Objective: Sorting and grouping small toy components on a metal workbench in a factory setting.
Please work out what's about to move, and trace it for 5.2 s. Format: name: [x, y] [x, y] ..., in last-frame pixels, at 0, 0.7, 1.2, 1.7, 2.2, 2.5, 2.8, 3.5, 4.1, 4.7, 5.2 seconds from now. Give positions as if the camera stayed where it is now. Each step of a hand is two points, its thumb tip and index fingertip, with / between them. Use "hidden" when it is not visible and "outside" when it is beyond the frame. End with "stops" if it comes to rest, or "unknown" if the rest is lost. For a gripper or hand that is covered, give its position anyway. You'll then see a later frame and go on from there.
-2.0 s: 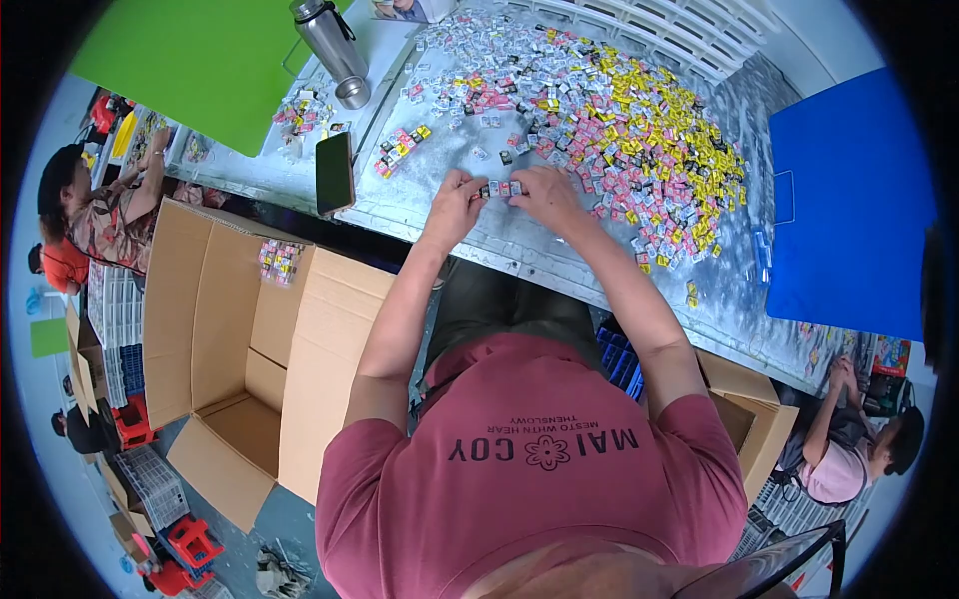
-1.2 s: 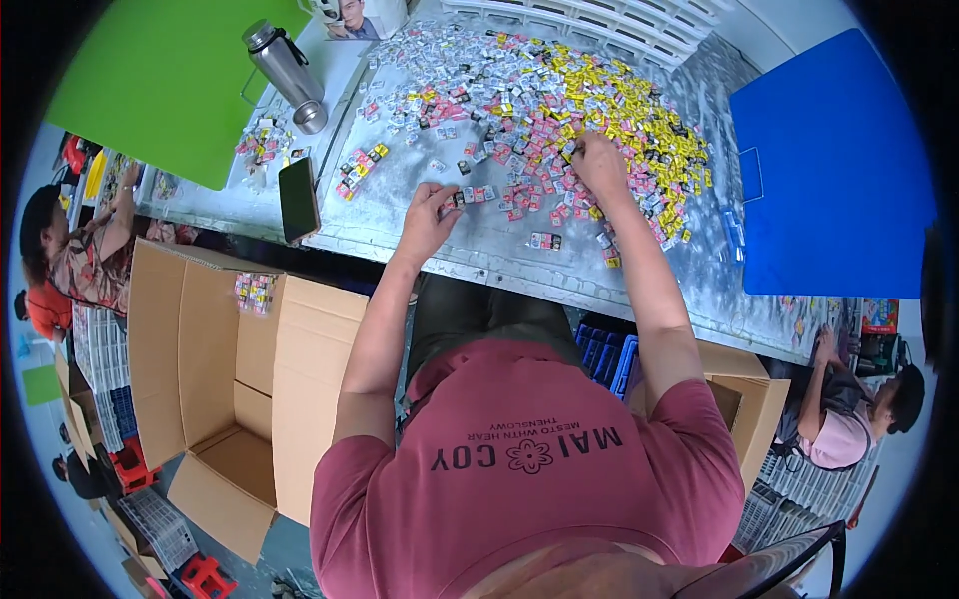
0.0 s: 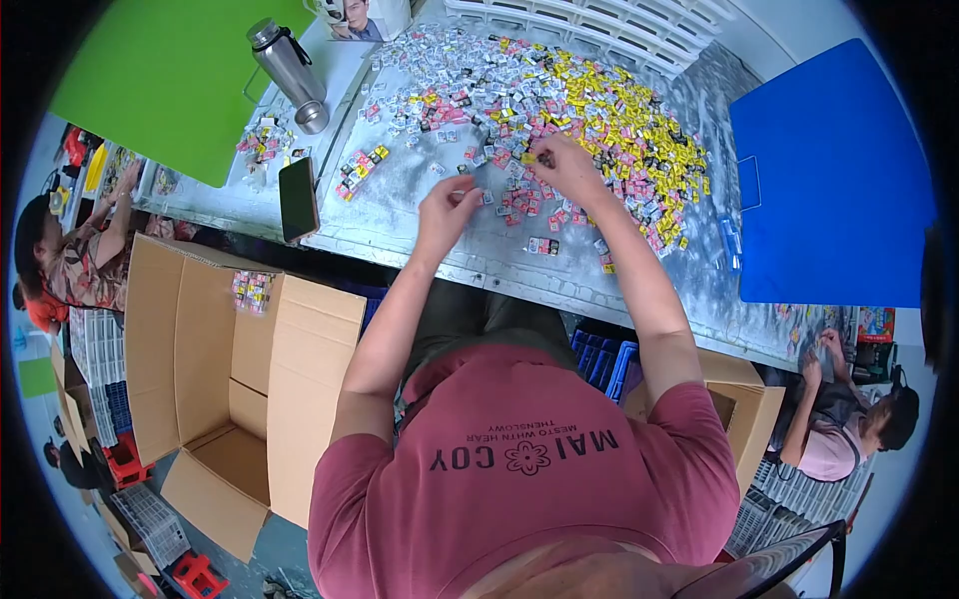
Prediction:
row of pink, black and silver toy tiles: [475, 196] [475, 196] [475, 196] [475, 196] [469, 199] [466, 198] [465, 198] [463, 213] [453, 213] [458, 214] [462, 215]
yellow toy tile: [529, 159] [425, 197] [436, 205] [436, 207] [437, 206] [437, 207] [438, 208] [438, 211] [426, 215] [435, 214] [437, 216]
yellow toy tile: hidden hidden [574, 122] [563, 123] [501, 195] [496, 192] hidden hidden [486, 219] hidden hidden
left hand: [477, 191]/[472, 178] [425, 196]/[425, 190] [432, 206]/[431, 195] [447, 219]/[442, 194] [446, 213]/[444, 193] [445, 214]/[443, 192] [445, 215]/[444, 194] [453, 221]/[451, 208] [433, 222]/[435, 198] [440, 226]/[442, 200] [446, 225]/[450, 203]
right hand: [536, 167]/[539, 155] [523, 161]/[526, 150] [567, 125]/[573, 118] [557, 128]/[561, 119] [500, 202]/[504, 193] [496, 199]/[489, 184] [488, 208]/[476, 185] [482, 224]/[472, 212] [482, 231]/[474, 206] [459, 257]/[457, 241] [481, 217]/[478, 205]

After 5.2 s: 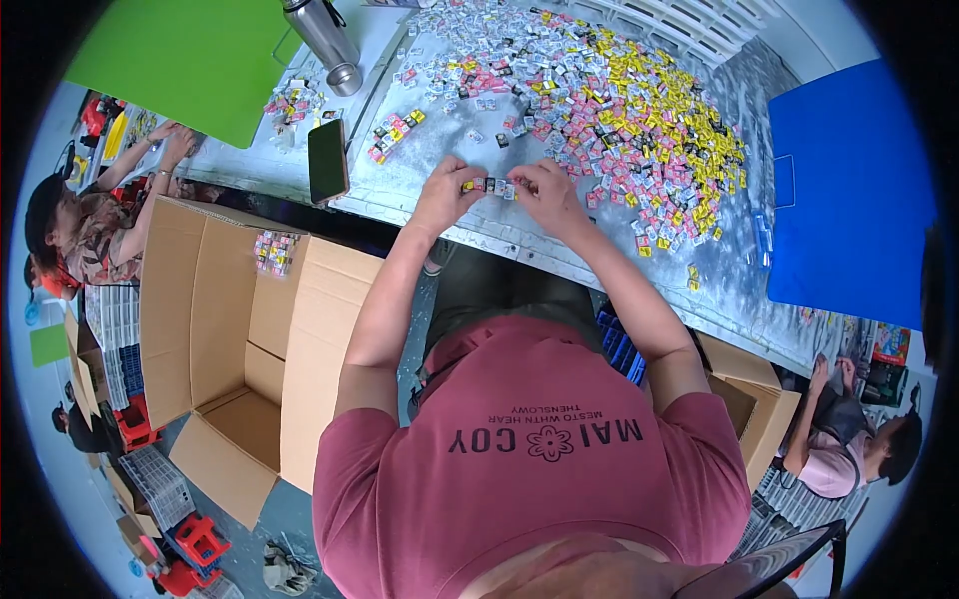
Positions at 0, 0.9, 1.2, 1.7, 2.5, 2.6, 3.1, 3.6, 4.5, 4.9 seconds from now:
row of pink, black and silver toy tiles: [496, 186] [495, 188] [493, 190] [515, 190] [570, 233] [571, 231] [572, 231] [574, 232] [584, 235] [588, 237]
yellow toy tile: [469, 186] [469, 188] [469, 190] [487, 191] [544, 227] [545, 225] [544, 224] hidden hidden hidden
yellow toy tile: hidden [519, 192] [516, 194] [543, 192] [595, 236] [595, 235] [596, 236] [597, 238] [609, 239] [615, 239]
left hand: [479, 196]/[483, 173] [478, 197]/[483, 175] [478, 197]/[483, 177] [502, 199]/[506, 181] [554, 240]/[556, 223] [554, 237]/[556, 221] [547, 234]/[551, 222] [550, 257]/[559, 227] [566, 283]/[575, 227] [574, 285]/[588, 233]
right hand: [515, 189]/[513, 176] [523, 202]/[520, 184] [514, 204]/[507, 181] [538, 201]/[530, 180] [586, 247]/[589, 231] [587, 247]/[590, 230] [598, 246]/[600, 235] [598, 252]/[599, 239] [583, 279]/[590, 233] [613, 232]/[615, 196]

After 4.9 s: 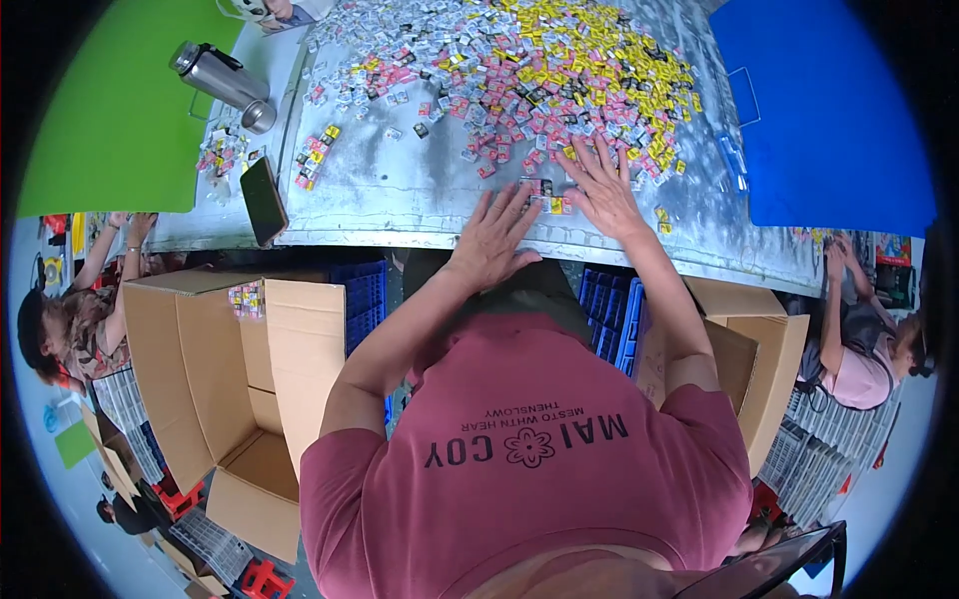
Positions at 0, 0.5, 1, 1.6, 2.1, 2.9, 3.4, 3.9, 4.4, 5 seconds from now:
row of pink, black and silver toy tiles: [536, 205] [543, 198] [543, 198] [543, 198] [543, 198] [543, 198] [543, 198] [540, 199] [540, 206] [311, 146]
short pink, silver and black tile strip: [536, 187] [536, 187] [536, 187] [536, 187] [536, 187] [536, 187] [536, 187] [577, 176] hidden hidden
left hand: [536, 257]/[537, 200] [543, 228]/[541, 174] [471, 150]/[452, 112] [340, 148]/[316, 131] [520, 212]/[524, 157] [523, 207]/[528, 195] [523, 208]/[527, 198] [539, 221]/[551, 184] [543, 222]/[554, 177] [328, 152]/[296, 133]
right hand: [567, 192]/[559, 153] [564, 129]/[558, 99] [570, 122]/[570, 95] [571, 122]/[575, 98] [566, 121]/[573, 99] [567, 121]/[573, 102] [567, 122]/[574, 104] [565, 120]/[572, 102] [574, 121]/[579, 103] [575, 121]/[580, 104]

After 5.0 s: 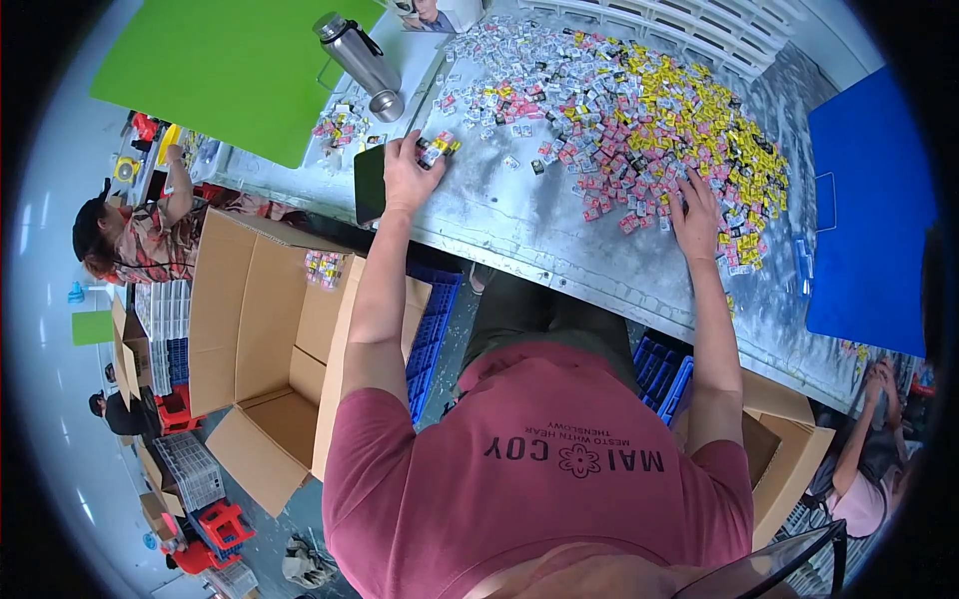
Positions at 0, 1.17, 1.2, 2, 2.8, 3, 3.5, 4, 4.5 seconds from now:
left hand: [445, 160]/[419, 133] [436, 172]/[423, 134] [445, 167]/[432, 129] [555, 215]/[565, 194] [533, 133]/[511, 102] [554, 145]/[539, 114] [567, 166]/[575, 155] [546, 186]/[552, 179] [554, 203]/[562, 197]
right hand: [672, 195]/[680, 180] [764, 236]/[770, 233] [778, 252]/[786, 251] [797, 275]/[798, 280] [800, 279]/[800, 284] [798, 274]/[797, 280] [802, 280]/[800, 284] [790, 275]/[790, 278] [798, 265]/[800, 274]

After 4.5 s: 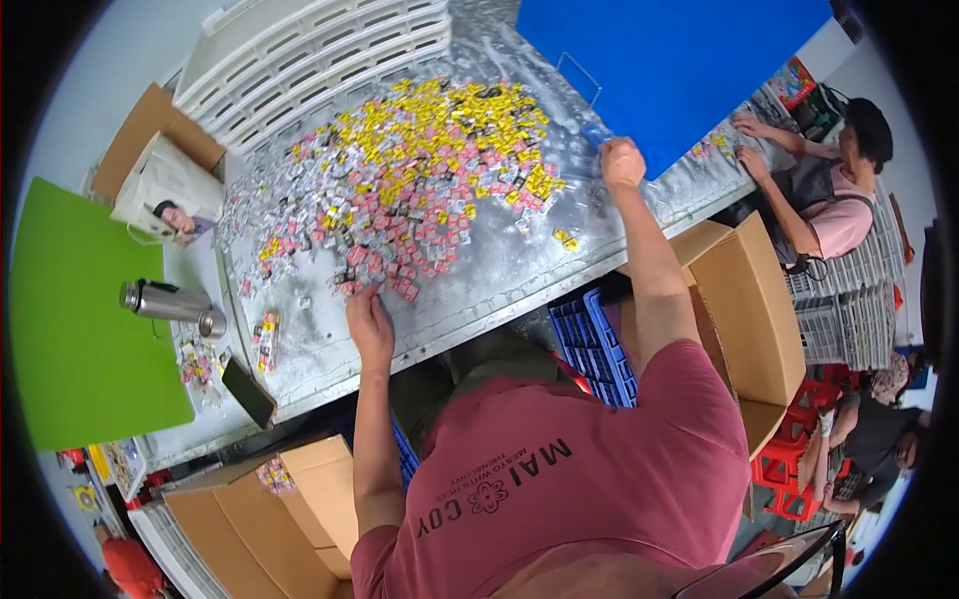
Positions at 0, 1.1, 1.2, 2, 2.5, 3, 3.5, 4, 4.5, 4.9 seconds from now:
short pink, yellow and black tile strip: hidden hidden hidden hidden [470, 211] [462, 270] [452, 288] [449, 287] [446, 298] [446, 298]
left hand: [373, 296]/[375, 286] [407, 305]/[397, 283] [422, 305]/[416, 285] [454, 302]/[442, 283] [460, 303]/[453, 285] [458, 297]/[452, 283] [457, 295]/[451, 285] [454, 292]/[448, 284] [370, 298]/[357, 284] [362, 315]/[354, 302]
right hand: [601, 144]/[609, 148] [454, 178]/[445, 172] [454, 177]/[447, 172] [474, 206]/[470, 191] [482, 217]/[478, 199] [478, 268]/[470, 254] [473, 288]/[463, 277] [474, 284]/[471, 278] [436, 281]/[429, 271] [379, 285]/[369, 285]

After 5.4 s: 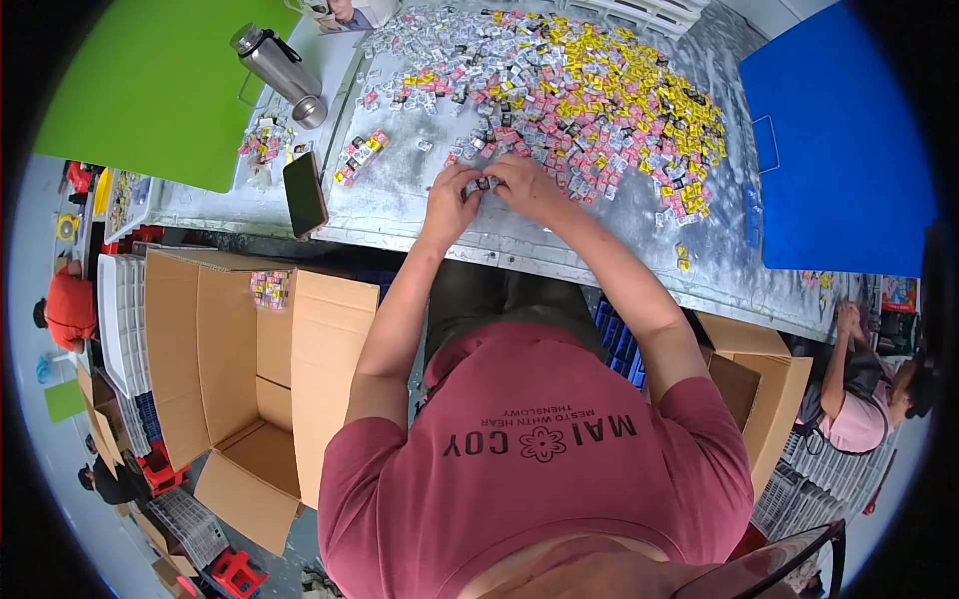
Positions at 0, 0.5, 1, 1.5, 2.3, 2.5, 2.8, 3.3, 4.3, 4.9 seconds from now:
left hand: [475, 193]/[477, 171] [487, 198]/[489, 174] [485, 204]/[484, 184] [480, 210]/[480, 186] [469, 208]/[470, 186] [470, 209]/[471, 187] [468, 209]/[470, 185] [479, 187]/[477, 162] [458, 207]/[459, 185] [444, 209]/[443, 186]
right hand: [498, 186]/[486, 174] [528, 192]/[519, 182] [502, 195]/[501, 182] [539, 198]/[531, 193] [529, 182]/[531, 175] [563, 122]/[562, 114] [563, 110]/[561, 103] [482, 173]/[482, 172] [510, 187]/[514, 180] [536, 186]/[531, 174]

